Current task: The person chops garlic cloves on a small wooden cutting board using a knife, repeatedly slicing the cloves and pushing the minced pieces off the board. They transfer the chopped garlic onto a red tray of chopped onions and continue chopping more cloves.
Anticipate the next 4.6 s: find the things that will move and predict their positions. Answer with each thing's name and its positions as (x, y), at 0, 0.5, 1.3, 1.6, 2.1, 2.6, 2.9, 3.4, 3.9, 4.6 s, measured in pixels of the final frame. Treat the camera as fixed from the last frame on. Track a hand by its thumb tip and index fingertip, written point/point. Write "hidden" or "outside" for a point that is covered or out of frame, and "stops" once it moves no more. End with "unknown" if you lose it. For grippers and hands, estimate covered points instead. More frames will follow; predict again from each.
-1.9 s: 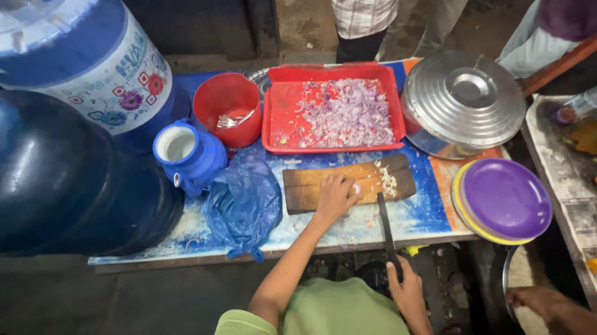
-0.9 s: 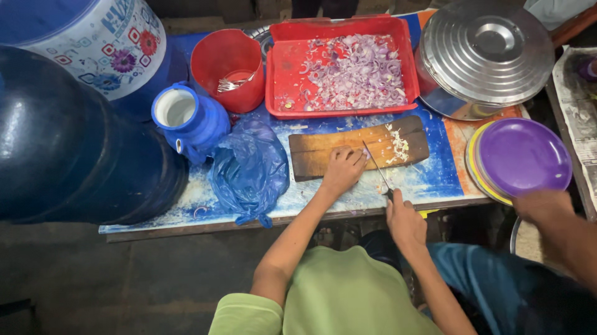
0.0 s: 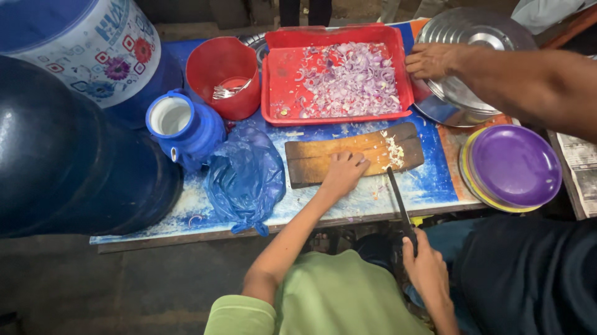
black-handled knife: (403, 211) (390, 207) (391, 202) (391, 199) (382, 183) (376, 188) (373, 188) (384, 200) (371, 180) (378, 206)
left hand: (359, 171)/(367, 163) (354, 153)/(353, 152) (354, 160)/(348, 158) (352, 149)/(355, 147) (351, 159)/(354, 150) (357, 166)/(356, 161) (359, 165)/(355, 164) (357, 165)/(355, 161) (354, 162)/(352, 161) (353, 160)/(351, 159)
right hand: (406, 240)/(414, 229) (394, 239)/(399, 229) (394, 232)/(399, 223) (393, 230)/(398, 221) (384, 216)/(390, 206) (381, 221)/(388, 211) (379, 219)/(387, 206) (393, 231)/(401, 217) (376, 212)/(385, 200) (385, 240)/(390, 230)

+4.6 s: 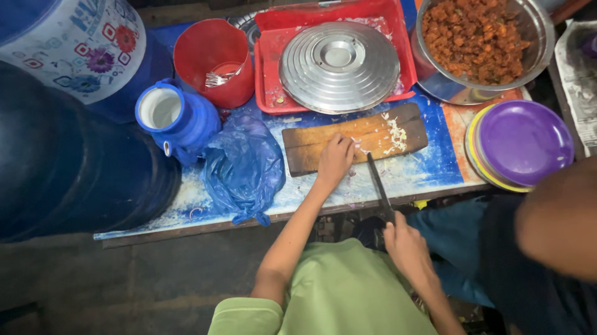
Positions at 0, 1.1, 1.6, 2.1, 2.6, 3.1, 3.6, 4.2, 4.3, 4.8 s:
black-handled knife: (382, 191) (391, 205) (397, 193) (390, 182) (407, 184) (417, 205) (415, 196) (411, 180) (412, 179) (400, 183)
left hand: (354, 144)/(352, 143) (354, 161)/(359, 158) (360, 153)/(363, 148) (357, 147)/(357, 141) (310, 123)/(313, 125) outside (360, 7)/outside (342, 54)/(339, 52) (343, 68)/(341, 66) (347, 111)/(341, 95)
right hand: (389, 225)/(394, 214) (397, 237)/(398, 224) (401, 227)/(402, 215) (398, 216)/(398, 205) (411, 216)/(413, 205) (423, 231)/(423, 218) (422, 232)/(423, 221) (423, 214)/(420, 201) (426, 216)/(422, 202) (414, 222)/(411, 208)

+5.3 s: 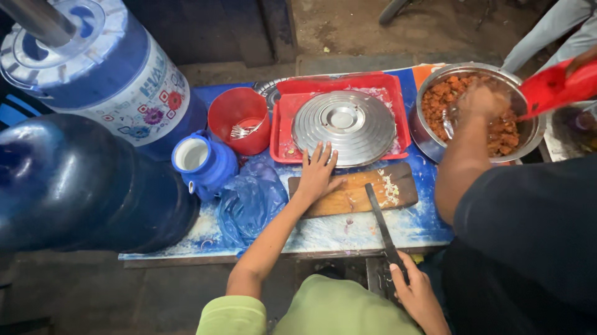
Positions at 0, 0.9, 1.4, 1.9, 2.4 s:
black-handled knife: (384, 229) (389, 230) (401, 233) (410, 264) (388, 250)
left hand: (344, 182)/(335, 151) (326, 162)/(331, 148) (371, 148)/(374, 140) (402, 129)/(399, 125) (403, 121)/(396, 119)
right hand: (392, 268)/(391, 255) (396, 264)/(398, 253) (404, 273)/(406, 262) (413, 310)/(415, 293) (398, 300)/(394, 278)

